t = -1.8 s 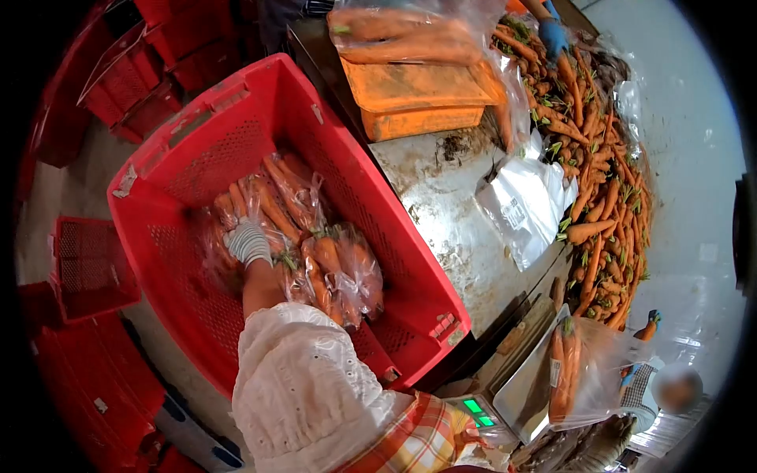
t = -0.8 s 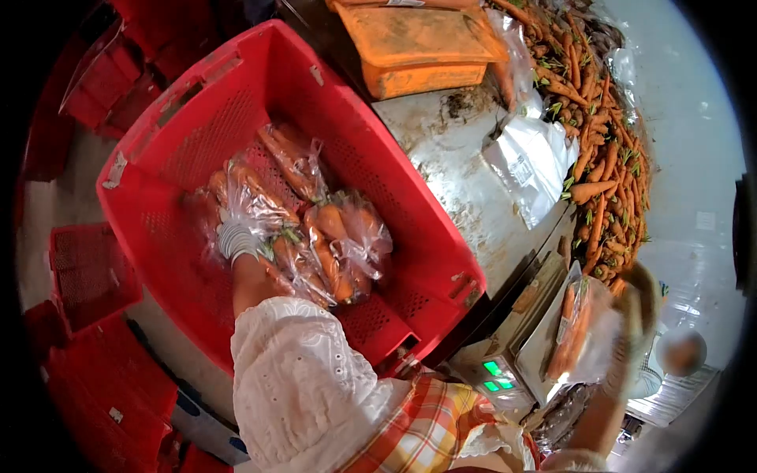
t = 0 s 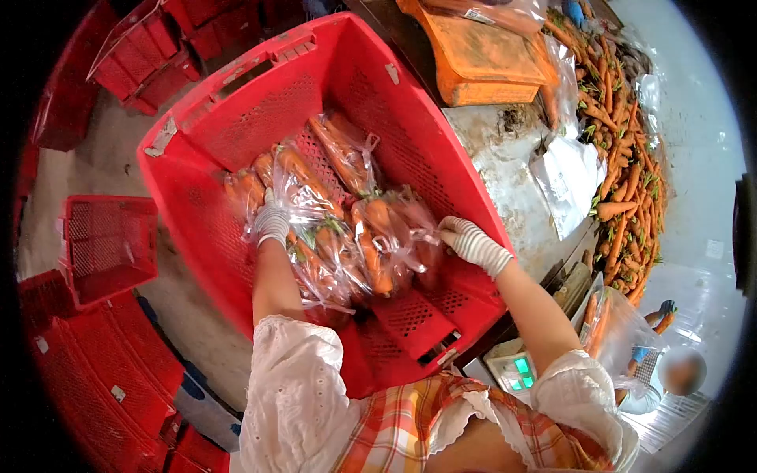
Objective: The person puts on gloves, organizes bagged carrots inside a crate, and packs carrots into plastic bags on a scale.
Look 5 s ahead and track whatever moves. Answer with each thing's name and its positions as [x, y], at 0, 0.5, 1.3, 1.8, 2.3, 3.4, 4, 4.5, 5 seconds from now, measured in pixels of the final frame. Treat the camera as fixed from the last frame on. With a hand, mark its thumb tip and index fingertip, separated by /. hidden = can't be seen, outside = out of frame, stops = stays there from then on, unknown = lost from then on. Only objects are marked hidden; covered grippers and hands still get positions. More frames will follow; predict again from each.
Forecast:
clear plastic bag of carrots: [376, 246] [376, 246] [376, 246] [381, 235] [415, 243] [386, 209] [386, 209] [390, 224] [422, 215]
clear plastic bag of carrots: [416, 234] [349, 169] [325, 175] stops
clear plastic bag of carrots: [335, 254] [335, 254] [335, 254] [335, 254] [335, 254] [348, 269] [358, 272] [367, 256] [361, 271]
left hand: [281, 211]/[265, 188] [281, 210]/[267, 188] [446, 261]/[444, 239] [386, 257]/[366, 242] [425, 234]/[421, 232] [338, 273]/[323, 250] [345, 271]/[342, 267] [351, 267]/[346, 263] [355, 240]/[357, 236]
right hand: [439, 237]/[435, 233] [374, 173]/[373, 163] [420, 315]/[420, 302] [436, 353]/[434, 337] [443, 343]/[446, 328] [446, 341]/[448, 331] [446, 339]/[451, 331] [414, 223]/[417, 207] [440, 187]/[440, 179]

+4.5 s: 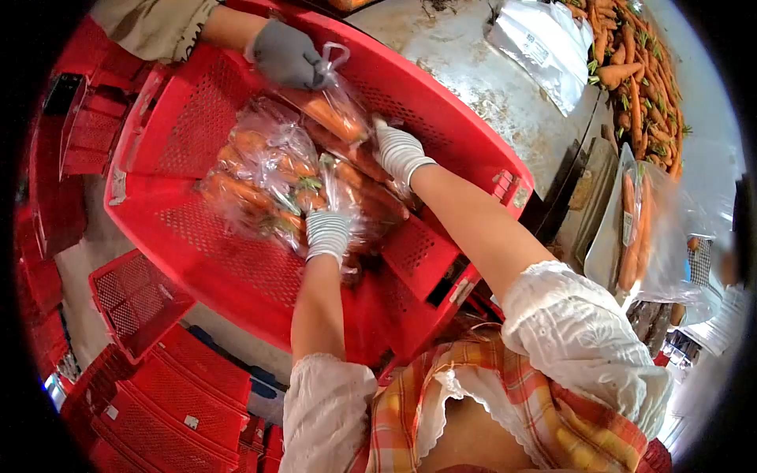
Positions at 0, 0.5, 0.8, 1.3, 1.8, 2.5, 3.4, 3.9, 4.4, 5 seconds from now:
clear plastic bag of carrots: [361, 160] [372, 134] [399, 122] [410, 146] [383, 155] [398, 155] [381, 157] [375, 156] [390, 166] [390, 166]
clear plastic bag of carrots: [355, 201] [348, 219] [342, 218] [345, 222] [339, 219] [321, 203] stops
left hand: [337, 218]/[334, 216] [325, 189]/[329, 184] [309, 195]/[306, 182] [324, 222]/[320, 222] [342, 245]/[322, 238] [355, 164]/[362, 160] [346, 208]/[351, 202] [344, 203]/[352, 195] [366, 213]/[332, 190] [377, 242]/[352, 224]
right hand: [380, 148]/[380, 130] [365, 95]/[370, 87] [427, 84]/[421, 74] [427, 111]/[422, 106] [405, 139]/[402, 134] [431, 140]/[427, 143] [404, 166]/[405, 163] [393, 151]/[397, 151] [405, 201]/[412, 195] [437, 318]/[423, 303]

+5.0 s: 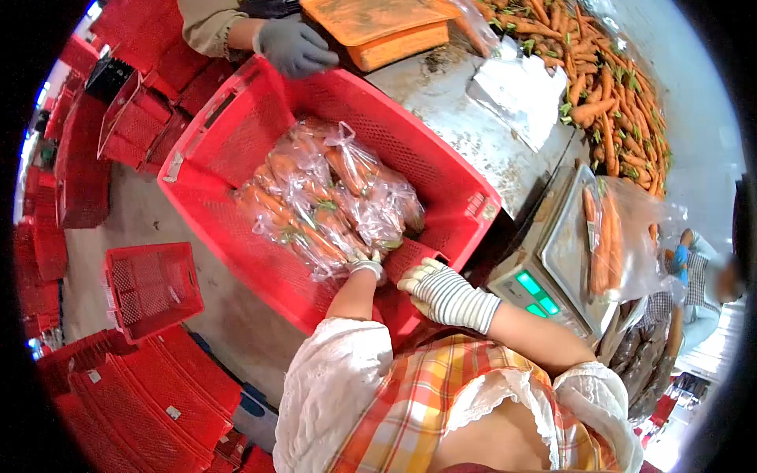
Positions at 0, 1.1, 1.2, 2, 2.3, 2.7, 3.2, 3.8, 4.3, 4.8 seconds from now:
clear plastic bag of carrots: [607, 240] [607, 240] [607, 240] [607, 240] [607, 240] [607, 240] [607, 240] [611, 248] [636, 254] [587, 264]
left hand: [378, 263]/[358, 247] [364, 218]/[336, 204] [371, 225]/[345, 207] [347, 240]/[333, 238] [349, 230]/[337, 213] [395, 241]/[391, 228] [410, 217]/[398, 204] [657, 245]/[666, 168] [691, 234]/[687, 209] [687, 326]/[675, 267]
right hand: [416, 300]/[405, 286] [520, 298]/[509, 291] [517, 298]/[506, 291] [504, 293]/[494, 285] [503, 291]/[492, 283] [502, 296]/[493, 285] [522, 315]/[512, 298] [566, 359]/[556, 345] [671, 303]/[677, 282] [610, 309]/[615, 294]

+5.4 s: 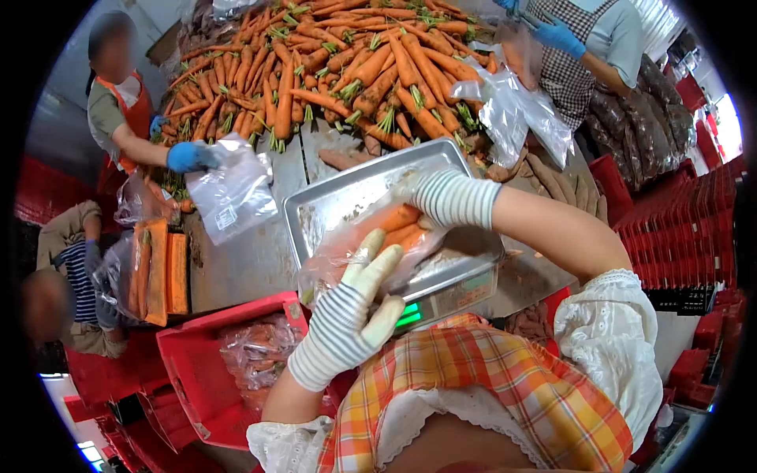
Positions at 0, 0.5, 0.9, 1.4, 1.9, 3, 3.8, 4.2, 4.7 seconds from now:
clear plastic bag of carrots: [373, 242] [390, 249] [390, 253] [386, 241] [380, 246] [380, 246] [380, 246] [380, 246] [322, 270]
thick carrot: [388, 222] [400, 105] [342, 138] stops
long carrot with green stem: hidden [403, 42] [409, 57] [392, 19] [357, 109] [327, 142] stops
carrot with short green stem: hidden hidden hidden hidden hidden [426, 52] [366, 161] [369, 225] [347, 268]
left hand: [391, 306]/[383, 245] [361, 265]/[346, 232] [348, 254]/[349, 223] [329, 216]/[334, 200] [289, 151]/[303, 151] [278, 170]/[283, 157] [209, 183]/[284, 139] [338, 265]/[305, 197] [139, 328]/[215, 237]
right hand: [428, 223]/[411, 202] [452, 79]/[439, 78] [410, 60]/[417, 49] [383, 23]/[373, 18] [346, 110]/[326, 90] [423, 72]/[434, 54] [395, 152]/[376, 156] [423, 219]/[387, 185] [372, 261]/[358, 249]

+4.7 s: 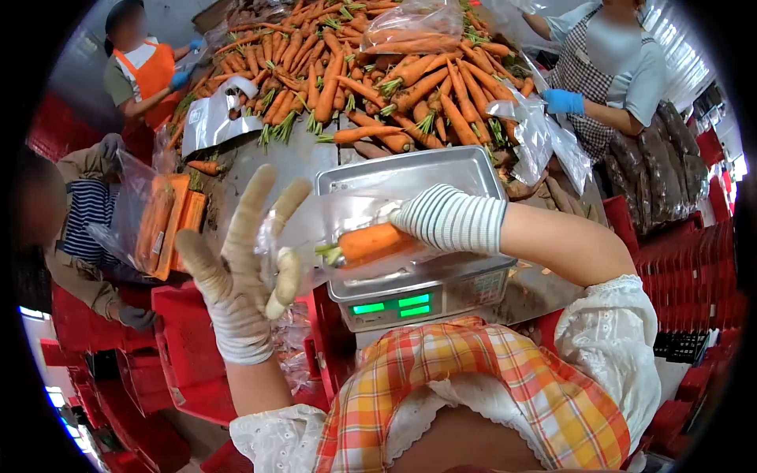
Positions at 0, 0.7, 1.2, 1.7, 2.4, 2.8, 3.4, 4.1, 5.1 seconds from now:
clear plastic bag of carrots: [355, 236] [395, 261] [402, 236] [436, 256] [445, 260] [453, 258] [382, 265] [217, 359] [250, 387]
left hand: [166, 239]/[274, 171] [369, 325]/[382, 254] [352, 216]/[332, 147] [445, 235]/[400, 150] [418, 248]/[412, 180] [431, 225]/[435, 213] [333, 222]/[339, 187] [162, 326]/[150, 305] [235, 399]/[228, 390]
right hand: [401, 239]/[389, 226] [433, 321]/[381, 273] [495, 147]/[504, 130] [423, 220]/[415, 181] [426, 238]/[414, 200] [453, 254]/[441, 250] [421, 271]/[402, 269] [182, 345]/[150, 319] [274, 288]/[271, 278]

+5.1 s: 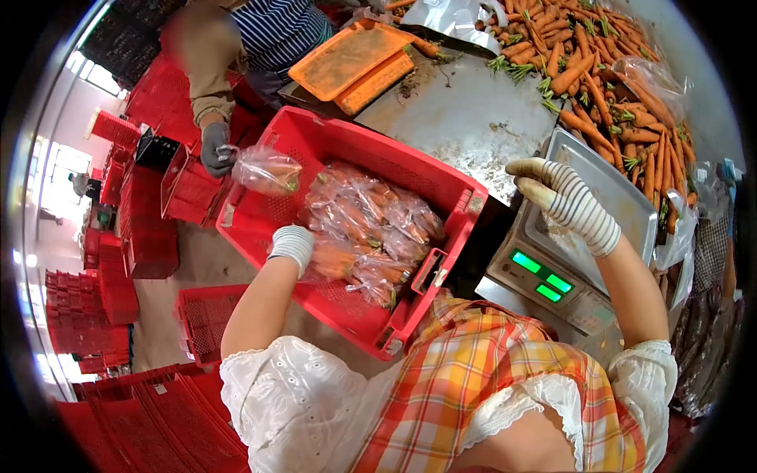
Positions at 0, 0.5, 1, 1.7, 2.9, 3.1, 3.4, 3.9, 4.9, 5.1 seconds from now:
clear plastic bag of carrots: [331, 257] [322, 238] [343, 243] [355, 242] stops
clear plastic bag of carrots: [267, 171] [267, 171] [267, 171] [293, 227] [326, 179] [336, 177] [337, 176] [353, 188] stops
left hand: [306, 258]/[303, 244] [307, 235]/[308, 243] [309, 223]/[316, 225] [280, 221]/[266, 215] [348, 184]/[340, 180] [334, 181]/[337, 183] [348, 182]/[343, 177] [343, 193]/[338, 198] [343, 217]/[325, 204] [335, 223]/[333, 222]
right hand: [524, 182]/[512, 172] [528, 185]/[518, 176] [522, 184]/[513, 175] [523, 194]/[515, 185] [470, 168]/[467, 163] [472, 165]/[472, 164] [458, 180]/[451, 171] [481, 169]/[471, 163] [475, 191]/[463, 180] [474, 189]/[462, 179]

